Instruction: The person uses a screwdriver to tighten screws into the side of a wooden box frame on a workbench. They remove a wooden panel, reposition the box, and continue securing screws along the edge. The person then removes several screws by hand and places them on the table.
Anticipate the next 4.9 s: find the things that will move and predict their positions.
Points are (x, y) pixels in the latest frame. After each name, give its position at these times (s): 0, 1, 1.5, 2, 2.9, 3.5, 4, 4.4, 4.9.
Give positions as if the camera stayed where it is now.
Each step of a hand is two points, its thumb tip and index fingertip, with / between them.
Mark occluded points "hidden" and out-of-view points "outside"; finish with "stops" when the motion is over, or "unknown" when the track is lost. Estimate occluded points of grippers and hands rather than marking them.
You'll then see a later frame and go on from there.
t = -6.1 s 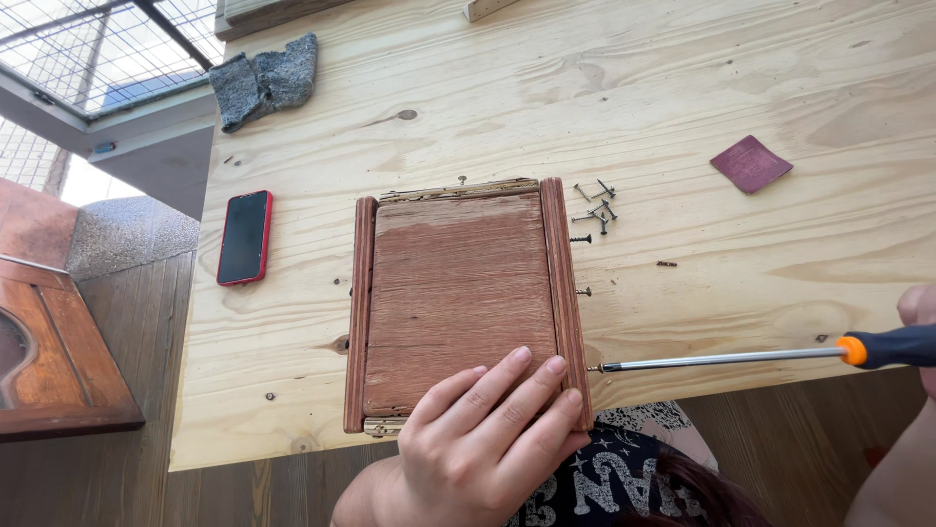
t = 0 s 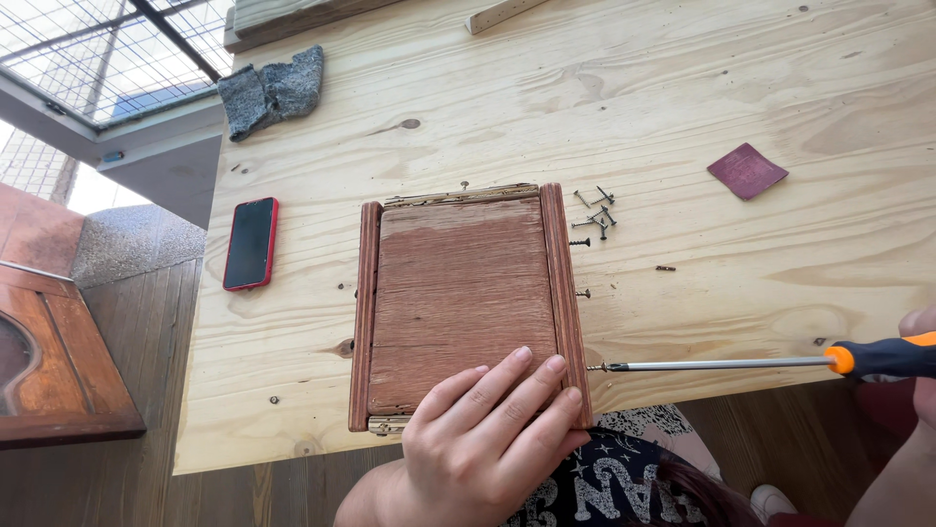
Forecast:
black and orange screwdriver: (825, 360) (829, 408) (832, 441) (831, 374) (831, 378) (826, 376) (831, 362) (836, 378) (799, 360)
left hand: (591, 436)/(578, 396) (596, 431)/(583, 395) (594, 434)/(580, 397) (594, 426)/(578, 397) (586, 422)/(574, 392) (584, 424)/(574, 394) (582, 425)/(567, 400) (576, 431)/(562, 405) (570, 444)/(559, 411)

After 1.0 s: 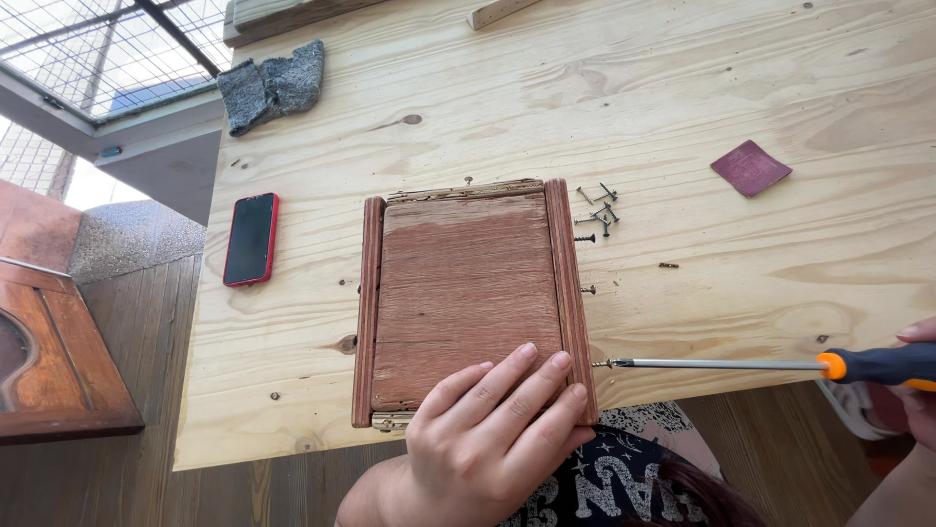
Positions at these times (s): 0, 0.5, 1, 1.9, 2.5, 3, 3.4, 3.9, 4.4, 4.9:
black and orange screwdriver: (827, 406) (830, 438) (828, 372) (829, 377) (824, 374) (829, 360) (834, 376) (796, 358) (822, 362) (807, 357)
left hand: (595, 429)/(582, 393) (592, 431)/(579, 395) (592, 424)/(577, 394) (585, 419)/(573, 390) (583, 421)/(572, 392) (580, 423)/(566, 398) (574, 428)/(561, 403) (569, 441)/(558, 408) (570, 442)/(558, 407) (572, 432)/(559, 402)

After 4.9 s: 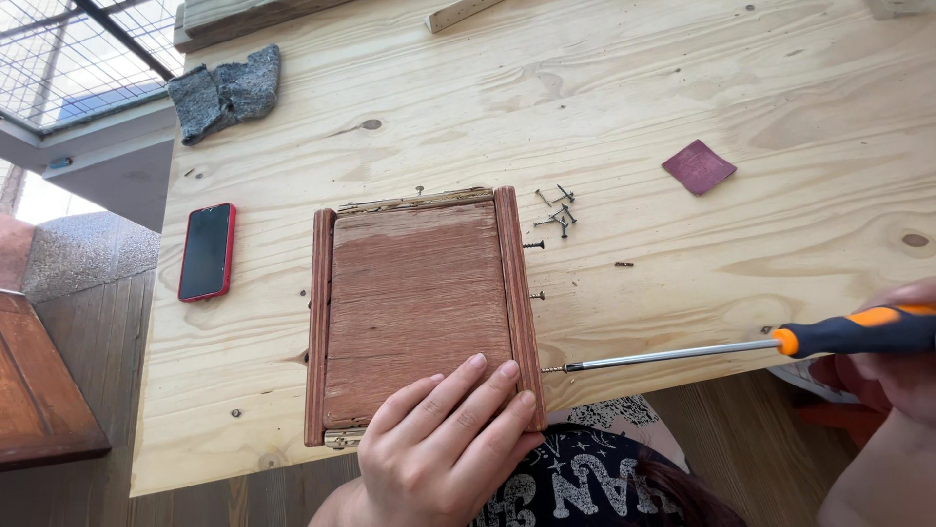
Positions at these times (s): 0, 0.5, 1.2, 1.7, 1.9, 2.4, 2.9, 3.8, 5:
black and orange screwdriver: (771, 343) (779, 351) (763, 338) (756, 274) (721, 223) (689, 205) stops
brass-colored screw: (553, 369) (553, 369) (553, 369) (553, 369) (553, 369) (563, 275) (569, 222) hidden hidden
left hand: (545, 429)/(531, 399) (547, 420)/(534, 395) (565, 427)/(550, 369) (563, 425)/(552, 370) (559, 425)/(553, 369) (556, 430)/(545, 371) (554, 423)/(543, 368) (556, 425)/(543, 369) (566, 428)/(547, 372)
right hand: (916, 334)/(907, 298) (874, 351)/(873, 341) outside/(876, 286) (878, 314)/(870, 291) (751, 292)/(768, 249) (565, 366)/(577, 376) (587, 219)/(609, 221) (580, 203)/(608, 215) (556, 239)/(547, 229)

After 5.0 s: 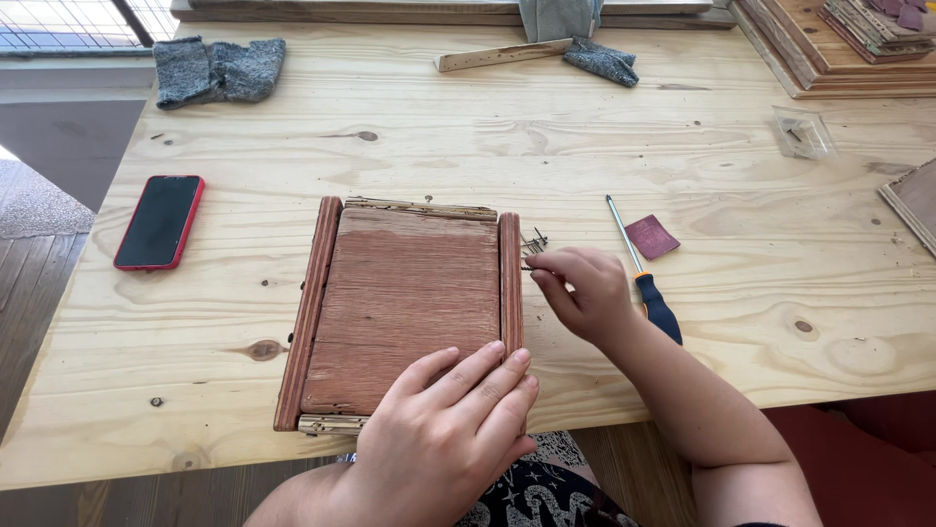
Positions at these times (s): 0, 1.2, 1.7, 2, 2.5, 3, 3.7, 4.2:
reddish wooden panel: (510, 316) (510, 316) (510, 316) (510, 316) (544, 310) (672, 414) (119, 391) (260, 202)
left hand: (547, 436)/(531, 385) (549, 436)/(534, 386) (551, 442)/(540, 388) (557, 443)/(543, 389) (579, 441)/(603, 386) (555, 525)/(606, 488) outside (177, 213)/(168, 210)
right hand: (539, 272)/(531, 263) (561, 243)/(554, 241) (543, 248)/(545, 245) (539, 253)/(545, 245) (533, 307)/(514, 230) (789, 401)/(746, 350) (651, 363)/(657, 338) (634, 360)/(637, 349)

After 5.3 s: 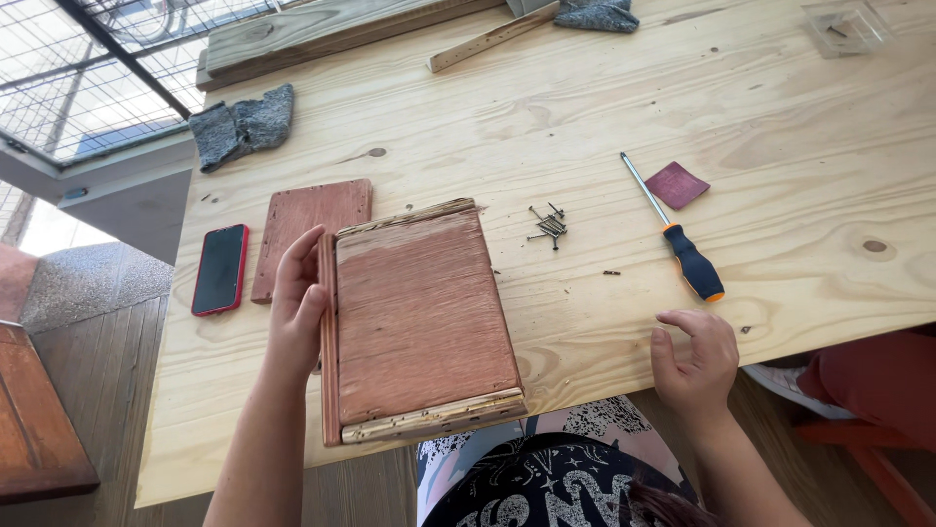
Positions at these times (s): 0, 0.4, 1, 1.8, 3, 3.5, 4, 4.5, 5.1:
black and orange screwdriver: (668, 224) (668, 224) (668, 224) (668, 224) (660, 289) (655, 291) (654, 273) (652, 270) (650, 280)
wooden box frame: (418, 325) (479, 348) (441, 320) (431, 355) hidden hidden (418, 330) (424, 335) (422, 341)
left hand: (312, 290)/(314, 230) (321, 365)/(326, 277) (331, 233)/(380, 228) (368, 464)/(343, 445) unknown
right hand: (656, 327)/(661, 318) (668, 359)/(672, 315) (590, 426)/(566, 300) (634, 263)/(674, 206) (765, 304)/(738, 290) (758, 302)/(730, 288) (756, 270)/(714, 264) (773, 259)/(700, 260) (742, 283)/(721, 266)

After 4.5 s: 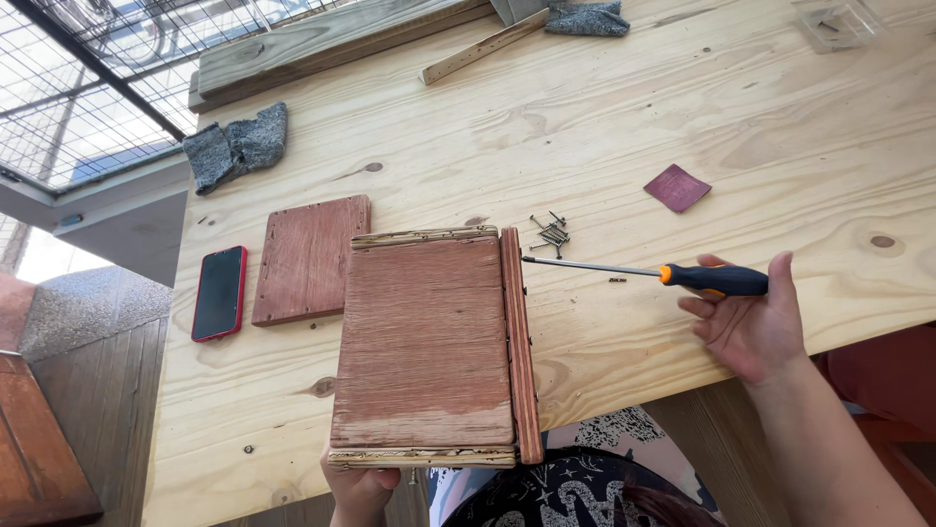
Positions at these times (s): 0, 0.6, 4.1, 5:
wooden box frame: (431, 348) (429, 355) (457, 389) (424, 341)
left hand: (390, 477)/(381, 429) (389, 485)/(377, 427) (353, 513)/(356, 492) (357, 459)/(319, 391)
right hand: (780, 257)/(707, 261) (752, 283)/(728, 266) (739, 276)/(713, 269) (776, 279)/(735, 280)

